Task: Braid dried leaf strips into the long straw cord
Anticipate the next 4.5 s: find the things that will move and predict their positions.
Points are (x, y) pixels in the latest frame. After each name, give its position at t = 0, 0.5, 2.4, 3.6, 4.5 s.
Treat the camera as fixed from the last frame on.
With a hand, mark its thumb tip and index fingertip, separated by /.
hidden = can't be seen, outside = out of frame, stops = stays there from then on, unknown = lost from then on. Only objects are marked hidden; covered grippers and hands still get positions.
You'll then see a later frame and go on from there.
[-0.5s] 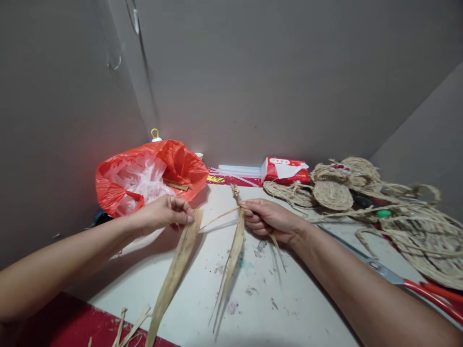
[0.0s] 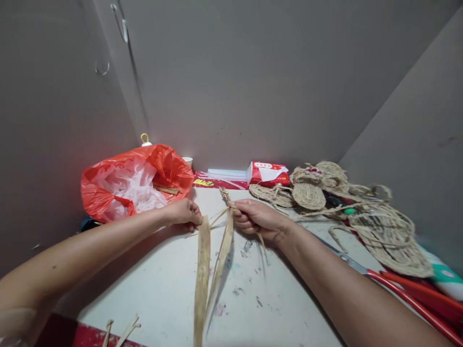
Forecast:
wide dried leaf strip: (202, 280) (201, 288) stops
left hand: (206, 223)/(200, 220) (213, 227)/(208, 228) (169, 188)/(169, 191) (222, 208)/(218, 214) (215, 221)/(218, 221)
right hand: (227, 203)/(240, 213) (221, 199)/(230, 211) (216, 205)/(229, 218) (220, 209)/(230, 218) (213, 215)/(228, 223)

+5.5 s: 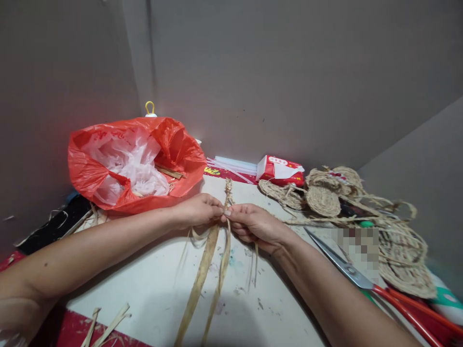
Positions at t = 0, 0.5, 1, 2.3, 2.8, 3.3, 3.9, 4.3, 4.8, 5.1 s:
left hand: (227, 214)/(226, 222) (224, 214)/(223, 223) (229, 216)/(224, 223) (223, 211)/(217, 214) (226, 216)/(221, 220) (222, 218)/(225, 225) (216, 212)/(220, 213) (221, 215)/(222, 227) (222, 217)/(219, 227) (224, 217)/(218, 225)
right hand: (223, 212)/(227, 221) (223, 218)/(228, 227) (227, 220)/(230, 230) (228, 217)/(245, 237) (219, 210)/(236, 223) (217, 209)/(230, 223) (216, 214)/(224, 223) (218, 217)/(223, 226) (221, 224)/(233, 234) (226, 222)/(237, 236)

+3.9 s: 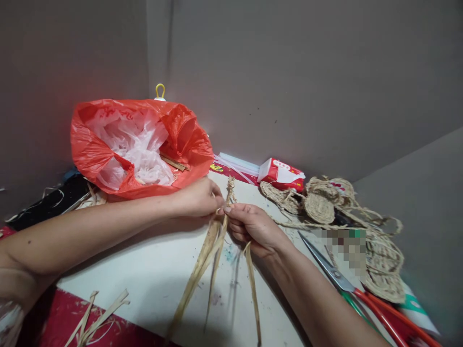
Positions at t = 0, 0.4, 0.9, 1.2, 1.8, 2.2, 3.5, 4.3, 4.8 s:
left hand: (221, 206)/(224, 208) (225, 210)/(224, 221) (224, 212)/(220, 222) (226, 213)/(220, 220) (231, 212)/(222, 216) (233, 210)/(223, 213) (220, 222)/(219, 224) (228, 212)/(227, 222) (230, 217)/(222, 222)
right hand: (222, 208)/(228, 218) (224, 212)/(226, 221) (223, 218)/(233, 230) (228, 217)/(238, 231) (220, 223)/(219, 233) (235, 221)/(241, 240) (220, 209)/(237, 227) (227, 210)/(232, 222) (224, 220)/(231, 232)

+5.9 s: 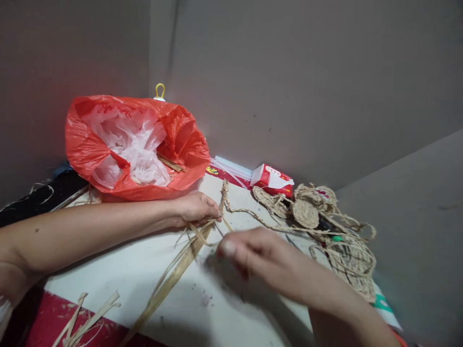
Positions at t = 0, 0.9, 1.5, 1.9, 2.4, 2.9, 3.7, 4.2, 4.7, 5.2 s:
left hand: (226, 216)/(220, 220) (218, 215)/(215, 223) (210, 247)/(210, 249) (224, 204)/(226, 213) (222, 215)/(218, 225) (223, 216)/(214, 223) (225, 218)/(220, 223) (227, 220)/(220, 222) (216, 220)/(217, 228) (218, 227)/(222, 230)
right hand: (222, 239)/(227, 266) (221, 212)/(231, 226) (214, 211)/(221, 226) (224, 208)/(229, 220) (219, 217)/(222, 230) (223, 218)/(225, 231) (201, 274)/(205, 287) (217, 209)/(225, 226) (216, 214)/(225, 229) (210, 215)/(218, 232)

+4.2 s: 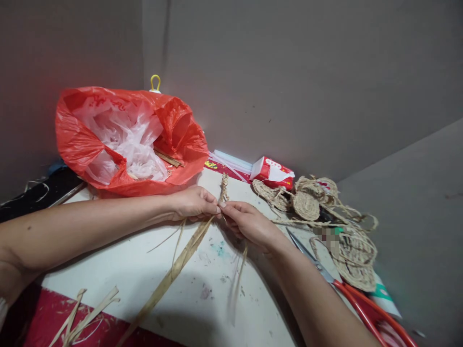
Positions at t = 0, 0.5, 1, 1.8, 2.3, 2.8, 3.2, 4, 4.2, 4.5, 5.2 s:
braided straw cord with loose leaf ends: (224, 190) (223, 191) (222, 189) (223, 191) (222, 191) (222, 191) (222, 191) (225, 189) (226, 190) (230, 190) (238, 185)
wide dried leaf strip: (166, 280) (166, 280) (166, 280) (166, 280) (166, 280) (166, 280) (166, 280) (166, 280) (166, 280) (166, 280) (147, 245)
left hand: (226, 213)/(218, 216) (214, 214)/(216, 222) (217, 221)/(221, 224) (198, 187)/(194, 194) (221, 214)/(217, 224) (219, 213)/(212, 221) (219, 213)/(213, 221) (232, 216)/(220, 224) (232, 218)/(223, 224) (229, 210)/(218, 219) (207, 216)/(209, 218)
right hand: (216, 203)/(224, 220) (214, 208)/(223, 222) (209, 209)/(217, 226) (215, 212)/(218, 222) (216, 211)/(218, 221) (218, 216)/(223, 228) (213, 222)/(217, 238) (218, 201)/(224, 222) (216, 205)/(229, 223) (224, 205)/(242, 218) (245, 192)/(253, 208)

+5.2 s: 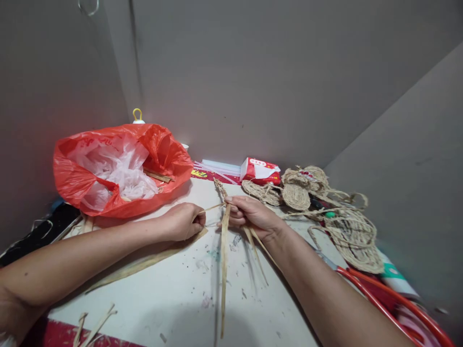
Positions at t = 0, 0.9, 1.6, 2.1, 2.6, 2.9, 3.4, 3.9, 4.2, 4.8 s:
braided straw cord with loose leaf ends: (221, 192) (217, 192) (220, 193) (222, 192) (223, 192) (222, 191) (220, 191) (218, 191) (217, 192) (213, 195)
wide dried leaf strip: (145, 262) (191, 290) (212, 284) (204, 263) (194, 237) (150, 253) (150, 256) (149, 258) (149, 260) (146, 268)
left hand: (200, 226)/(202, 228) (209, 223)/(210, 215) (215, 220)/(213, 212) unknown
right hand: (226, 197)/(238, 210) (210, 204)/(224, 217) (214, 203)/(227, 217) (214, 204)/(228, 218) (213, 204)/(226, 218) (213, 203)/(225, 217) (214, 201)/(226, 218) (213, 202)/(226, 219) (212, 202)/(224, 220) (202, 211)/(218, 223)

